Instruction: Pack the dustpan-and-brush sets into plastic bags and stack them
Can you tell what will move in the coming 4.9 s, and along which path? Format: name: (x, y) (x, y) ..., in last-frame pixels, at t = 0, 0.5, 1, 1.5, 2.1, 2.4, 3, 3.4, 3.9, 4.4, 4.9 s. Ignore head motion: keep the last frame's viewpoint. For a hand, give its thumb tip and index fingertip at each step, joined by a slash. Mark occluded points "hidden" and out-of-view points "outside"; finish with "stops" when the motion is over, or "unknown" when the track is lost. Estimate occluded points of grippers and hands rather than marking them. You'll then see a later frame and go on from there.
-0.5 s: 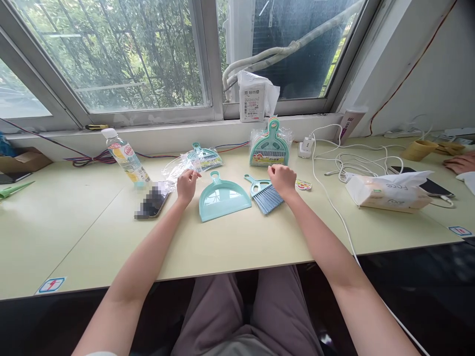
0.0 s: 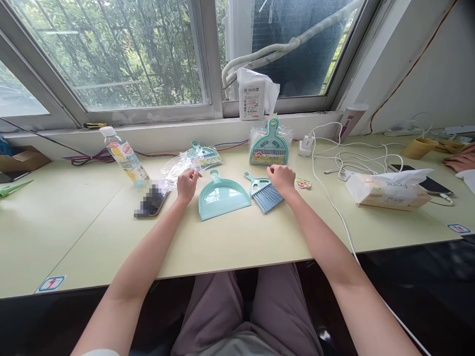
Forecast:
teal dustpan: (223, 198) (223, 198) (224, 198) (227, 197) (251, 195) (249, 194) (249, 195) (249, 196) (246, 195) (236, 185) (230, 182)
teal hand brush: (263, 193) (262, 195) (263, 195) (263, 191) (253, 198) (250, 197) (250, 199) (251, 200) (247, 197) (236, 185) (230, 183)
colorful label card: (303, 183) (303, 183) (303, 183) (303, 183) (303, 183) (303, 183) (303, 183) (303, 183) (303, 183) (303, 183) (285, 196)
left hand: (196, 171)/(202, 178) (197, 171)/(202, 179) (210, 182)/(206, 186) (212, 185)/(207, 189) (228, 194)/(230, 189) (224, 193)/(230, 192) (225, 194)/(229, 194) (226, 195)/(229, 195) (224, 184)/(227, 174) (229, 184)/(228, 175) (224, 181)/(222, 175)
right hand: (269, 168)/(270, 174) (259, 177)/(264, 181) (258, 185)/(264, 184) (256, 179)/(260, 178) (240, 191)/(243, 190) (238, 192)/(240, 191) (237, 192)/(238, 192) (238, 193)/(239, 192) (238, 187)/(241, 185) (269, 171)/(267, 171) (271, 186)/(271, 182)

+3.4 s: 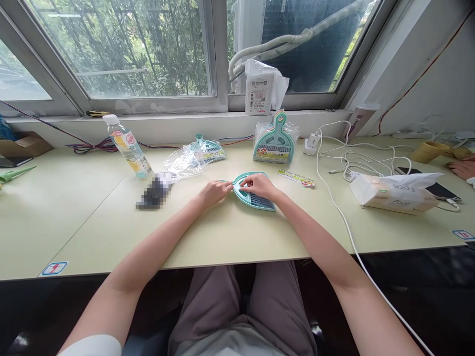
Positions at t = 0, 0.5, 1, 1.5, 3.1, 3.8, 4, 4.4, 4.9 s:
teal dustpan: (252, 192) (248, 190) (239, 180) (233, 177) (239, 170) (238, 172) (240, 171) (236, 177) (237, 172)
teal hand brush: (253, 196) (250, 192) (239, 180) (233, 178) (237, 166) (236, 169) (238, 169) (235, 175) (236, 169)
colorful label card: (297, 178) (297, 178) (297, 178) (287, 194) (246, 174) (245, 176) (246, 175) (243, 179) (242, 175)
clear plastic bag: (183, 163) (183, 163) (183, 163) (183, 163) (183, 163) (191, 160) (193, 151) (191, 165) (199, 155)
left hand: (228, 190)/(231, 190) (227, 179)/(230, 169) (232, 179)/(231, 170) (227, 175)/(225, 170) (218, 167)/(215, 161) (202, 175)/(209, 177) (203, 172)/(209, 175) (204, 175)/(201, 165) (204, 171)/(210, 168)
right hand: (240, 188)/(241, 188) (240, 182)/(244, 181) (273, 167)/(271, 168) (274, 183)/(274, 179) (245, 174)/(250, 169) (246, 175)/(250, 170) (248, 175)/(251, 170) (245, 178)/(248, 173) (245, 175)/(248, 169)

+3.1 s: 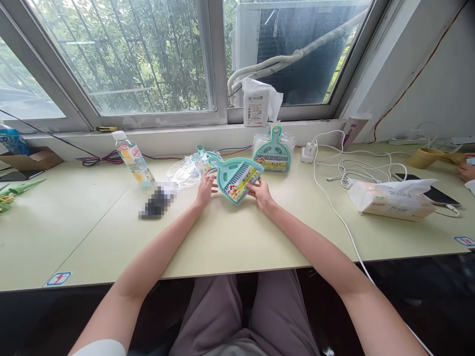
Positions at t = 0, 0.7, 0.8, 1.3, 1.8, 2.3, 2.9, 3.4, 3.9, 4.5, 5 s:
clear plastic bag: (186, 172) (193, 171) (195, 163) (194, 176) (202, 166) (219, 161) (229, 160) (231, 163) (231, 165) (234, 167) (239, 165)
left hand: (218, 177)/(215, 171) (203, 185)/(210, 187) (204, 182)/(210, 185) (206, 185)/(203, 175) (206, 181)/(211, 178) (217, 182)/(222, 179) (217, 176)/(221, 169) (219, 176)/(228, 179) (220, 175)/(226, 175) (235, 188)/(222, 172) (238, 191)/(224, 171)
right hand: (244, 183)/(250, 178) (246, 184)/(249, 179) (248, 184)/(250, 179) (245, 187)/(247, 182) (245, 184)/(247, 178) (240, 182)/(244, 177) (245, 179)/(247, 178) (246, 179)/(250, 175) (242, 183)/(246, 177) (246, 182)/(250, 177) (256, 172)/(253, 175)

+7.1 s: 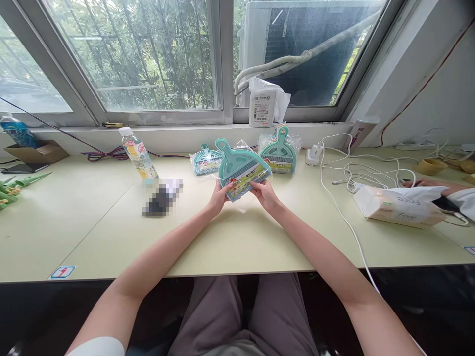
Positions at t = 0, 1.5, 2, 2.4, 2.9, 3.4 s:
left hand: (234, 184)/(229, 175) (231, 191)/(234, 185) (232, 194)/(234, 184) (231, 191)/(234, 178) (227, 183)/(226, 180) (214, 183)/(208, 172)
right hand: (249, 181)/(250, 173) (260, 179)/(257, 179) (259, 178)/(260, 172) (258, 179)/(260, 175) (254, 179)/(256, 173) (256, 182)/(259, 178)

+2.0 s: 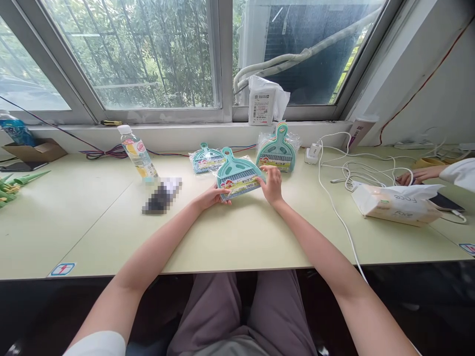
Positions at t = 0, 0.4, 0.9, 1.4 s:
left hand: (231, 192)/(233, 182) (230, 189)/(233, 176) (226, 181)/(225, 179) (213, 182)/(207, 171)

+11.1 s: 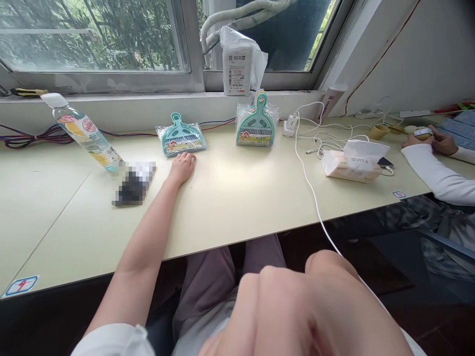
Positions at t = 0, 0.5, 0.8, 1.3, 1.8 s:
white tissue: hidden hidden hidden (233, 221) (233, 230)

